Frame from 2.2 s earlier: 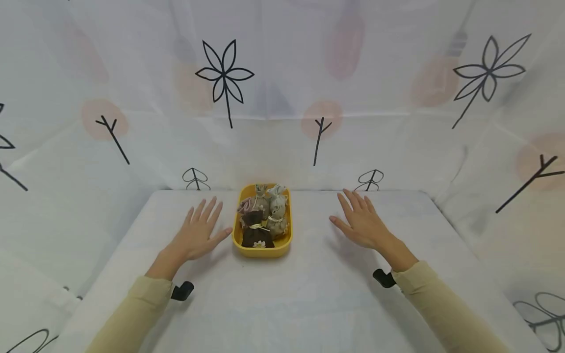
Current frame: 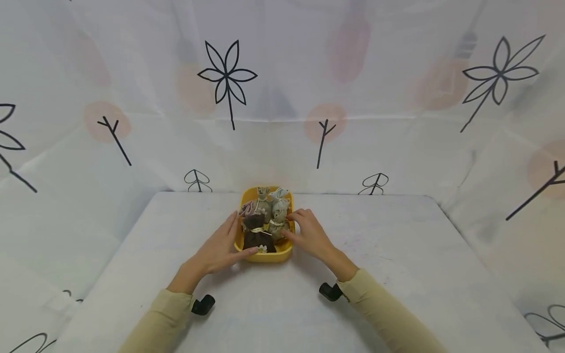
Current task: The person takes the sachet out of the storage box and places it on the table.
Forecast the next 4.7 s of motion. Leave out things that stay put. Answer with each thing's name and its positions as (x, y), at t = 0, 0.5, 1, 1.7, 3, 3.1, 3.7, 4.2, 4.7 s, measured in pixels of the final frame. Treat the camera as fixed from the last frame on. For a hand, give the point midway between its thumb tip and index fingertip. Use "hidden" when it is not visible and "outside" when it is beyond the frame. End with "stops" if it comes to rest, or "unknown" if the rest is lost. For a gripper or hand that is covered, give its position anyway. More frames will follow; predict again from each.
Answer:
beige burlap sachet: (278, 228) (278, 229) (277, 229) (279, 221) (300, 210) (304, 209) (324, 202) (337, 201) (346, 204)
right hand: (292, 227) (288, 226) (289, 226) (294, 216) (314, 204) (318, 203) (340, 196) (354, 195) (363, 198)

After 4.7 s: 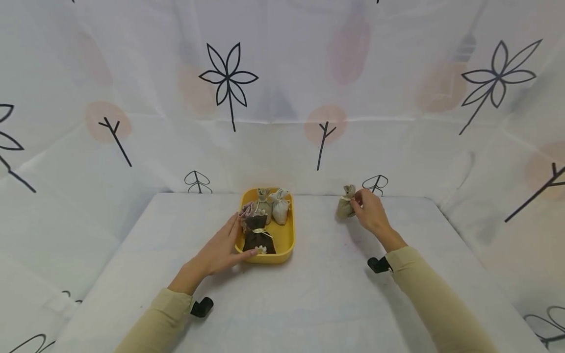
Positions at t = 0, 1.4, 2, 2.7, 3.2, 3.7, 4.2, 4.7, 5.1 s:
right hand: (362, 199) (366, 205) (344, 213) (314, 223) (292, 229) (276, 231) (267, 235) (272, 232) (280, 225)

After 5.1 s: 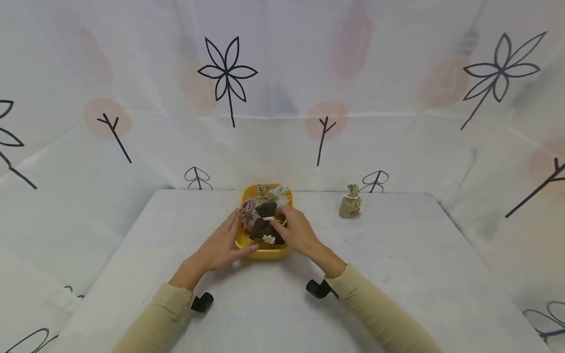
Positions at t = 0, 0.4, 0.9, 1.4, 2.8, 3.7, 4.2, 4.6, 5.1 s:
dark brown sachet: (265, 225) (274, 217) (282, 216) (300, 212) (316, 197) (318, 200) stops
right hand: (280, 221) (287, 214) (296, 211) (314, 206) (333, 191) (335, 196) (333, 200) (323, 206) (300, 213)

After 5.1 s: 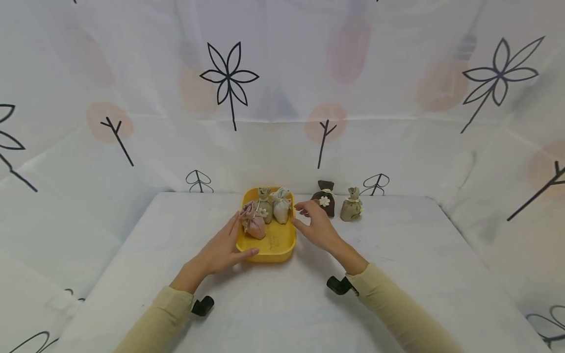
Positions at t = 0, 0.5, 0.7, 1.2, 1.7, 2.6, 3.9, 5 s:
pink sachet: (254, 223) (254, 223) (254, 223) (254, 223) (253, 221) (253, 222) (285, 213) (329, 220)
right hand: (301, 215) (285, 218) (277, 218) (264, 215) (262, 216) (262, 217) (298, 207) (344, 216)

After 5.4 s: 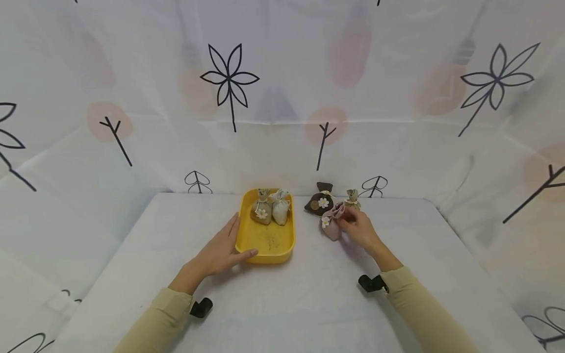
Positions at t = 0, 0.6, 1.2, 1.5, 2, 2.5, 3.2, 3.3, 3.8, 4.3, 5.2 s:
right hand: (345, 217) (348, 220) (343, 228) (330, 228) (307, 219) (296, 207) (289, 200) (287, 201) (285, 203) (284, 206) (291, 202)

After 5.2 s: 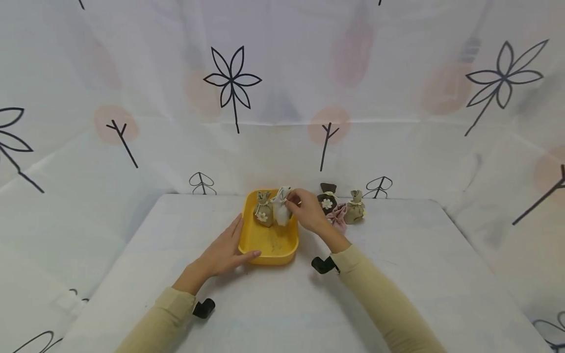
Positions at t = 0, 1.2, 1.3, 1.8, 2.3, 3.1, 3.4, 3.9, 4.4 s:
pale grey sachet: (282, 209) (328, 214) (335, 214) (361, 214) (362, 222) (355, 227) stops
right hand: (294, 203) (346, 209) (353, 208) (381, 209) (382, 216) (374, 221) (379, 221) (358, 215) (323, 203)

